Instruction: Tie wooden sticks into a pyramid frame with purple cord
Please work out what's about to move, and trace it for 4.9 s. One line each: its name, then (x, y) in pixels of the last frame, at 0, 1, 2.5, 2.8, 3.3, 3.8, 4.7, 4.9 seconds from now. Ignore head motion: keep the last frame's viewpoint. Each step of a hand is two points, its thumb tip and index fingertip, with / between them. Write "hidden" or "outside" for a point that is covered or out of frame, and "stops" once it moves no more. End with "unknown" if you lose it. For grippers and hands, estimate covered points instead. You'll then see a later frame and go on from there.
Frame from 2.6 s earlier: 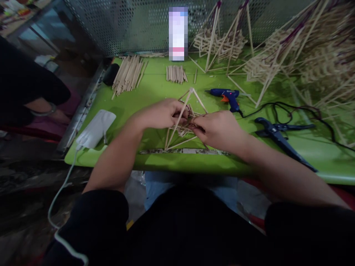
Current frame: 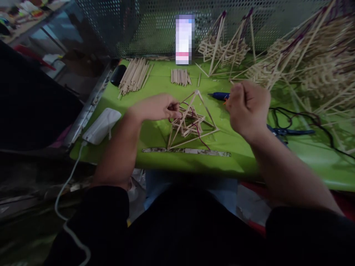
left hand: (179, 117)/(175, 117) (183, 112)/(180, 113) (215, 129)/(211, 127) (207, 123)/(206, 128) (207, 120)/(203, 126) (205, 120)/(203, 124) (179, 111)/(172, 113) (184, 110)/(174, 113)
right hand: (231, 83)/(233, 106) (210, 107)/(212, 109) (218, 132)/(213, 133) (213, 131)/(211, 132) (214, 127)/(208, 132) (212, 124)/(209, 130) (210, 113)/(212, 107) (204, 122)/(205, 119)

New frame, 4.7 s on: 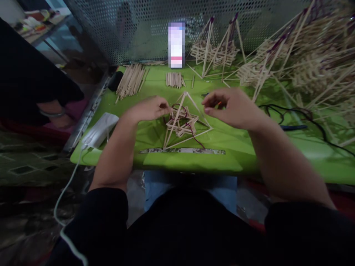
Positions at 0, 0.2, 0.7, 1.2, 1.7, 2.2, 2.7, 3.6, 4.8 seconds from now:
left hand: (173, 112)/(167, 115) (178, 112)/(169, 115) (181, 114)/(168, 115) unknown
right hand: (201, 113)/(203, 107) (197, 122)/(198, 119) (196, 121)/(196, 123) (195, 120)/(194, 122) (195, 119)/(195, 123) (195, 121)/(206, 122) (195, 122)/(198, 125) (188, 120)/(194, 120) (188, 122)/(191, 120)

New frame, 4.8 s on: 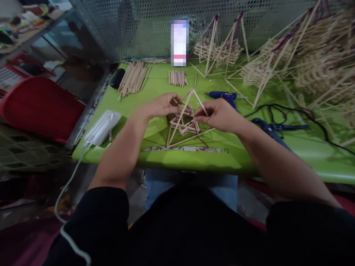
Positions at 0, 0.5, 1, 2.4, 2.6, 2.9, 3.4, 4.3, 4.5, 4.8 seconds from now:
wooden stick pyramid frame: (189, 121) (189, 121) (189, 121) (194, 110) (201, 106) stops
star-shaped stick lattice with purple cords: (185, 120) (185, 121) (184, 120) (193, 104) (196, 100) (195, 101) stops
left hand: (183, 112)/(181, 105) (182, 113)/(181, 107) (183, 113)/(182, 108) (188, 107)/(187, 105) (193, 107)/(187, 101) (191, 107)/(185, 96) (186, 106)/(188, 98) (187, 107)/(186, 93) stops
right hand: (192, 121)/(194, 119) (194, 120)/(193, 119) (194, 120)/(194, 120) (194, 104)/(207, 106) (196, 100)/(206, 102) (196, 101)/(203, 97) (197, 101)/(205, 107) (195, 104)/(205, 115) (195, 102)/(205, 112) (194, 105)/(204, 112)

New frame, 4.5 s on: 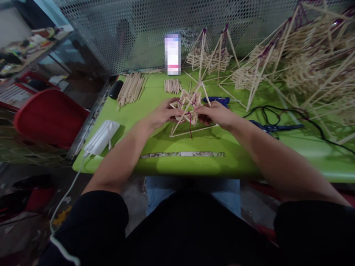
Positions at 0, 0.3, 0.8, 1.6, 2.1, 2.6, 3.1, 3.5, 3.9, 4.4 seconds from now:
left hand: (184, 113)/(182, 100) (184, 113)/(183, 100) (185, 114)/(183, 99) (187, 103)/(184, 108) (187, 103)/(185, 108) (186, 102)/(184, 108) (186, 109)/(185, 100) (180, 120)/(184, 99) (180, 119)/(183, 104) (181, 120)/(184, 107)
right hand: (188, 109)/(199, 117) (188, 112)/(198, 117) (190, 110)/(201, 116) (186, 115)/(202, 121) (187, 116)/(203, 120) unknown

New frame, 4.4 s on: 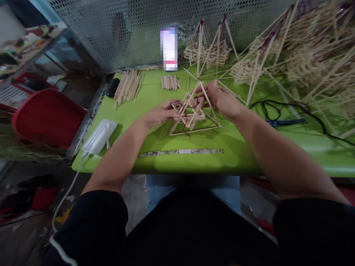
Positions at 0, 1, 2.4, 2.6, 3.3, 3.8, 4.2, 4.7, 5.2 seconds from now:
wooden stick pyramid frame: (195, 113) (193, 115) (191, 127) stops
star-shaped stick lattice with purple cords: (190, 112) (189, 118) (186, 133) (186, 133) (184, 133) (184, 133) (184, 132) (189, 130) (186, 126)
right hand: (204, 78)/(195, 97) (198, 110)/(196, 110) (192, 115)/(195, 115) (194, 121)/(192, 122) (192, 122)/(190, 123) (191, 123)/(190, 124) (192, 122)/(194, 123) (189, 114)/(196, 115) (192, 103)/(197, 101)

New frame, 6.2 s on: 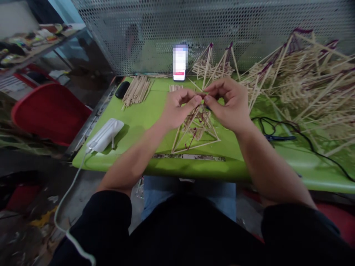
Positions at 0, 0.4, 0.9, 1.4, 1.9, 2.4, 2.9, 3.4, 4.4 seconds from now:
wooden stick pyramid frame: (196, 129) (197, 127) (195, 130) (195, 129) (192, 130) (194, 131) (197, 130) (203, 125) (204, 124)
star-shaped stick lattice with purple cords: (196, 123) (198, 122) (195, 123) (195, 125) (192, 124) (195, 127) (198, 125) (205, 119) (206, 116)
left hand: (207, 93)/(196, 104) (212, 93)/(199, 103) (209, 94)/(201, 104) (207, 95)/(200, 104) (201, 95)/(196, 100) (206, 106)/(198, 103) (207, 106)/(203, 101) (213, 99)/(209, 99) (216, 92)/(209, 92)
right hand: (200, 95)/(205, 91) (200, 90)/(204, 90) (195, 143)/(196, 146) (183, 158)/(185, 154) (205, 136)/(198, 138) (214, 112)/(206, 117) (216, 102)/(214, 102) (220, 90)/(212, 84) (222, 88)/(225, 86)

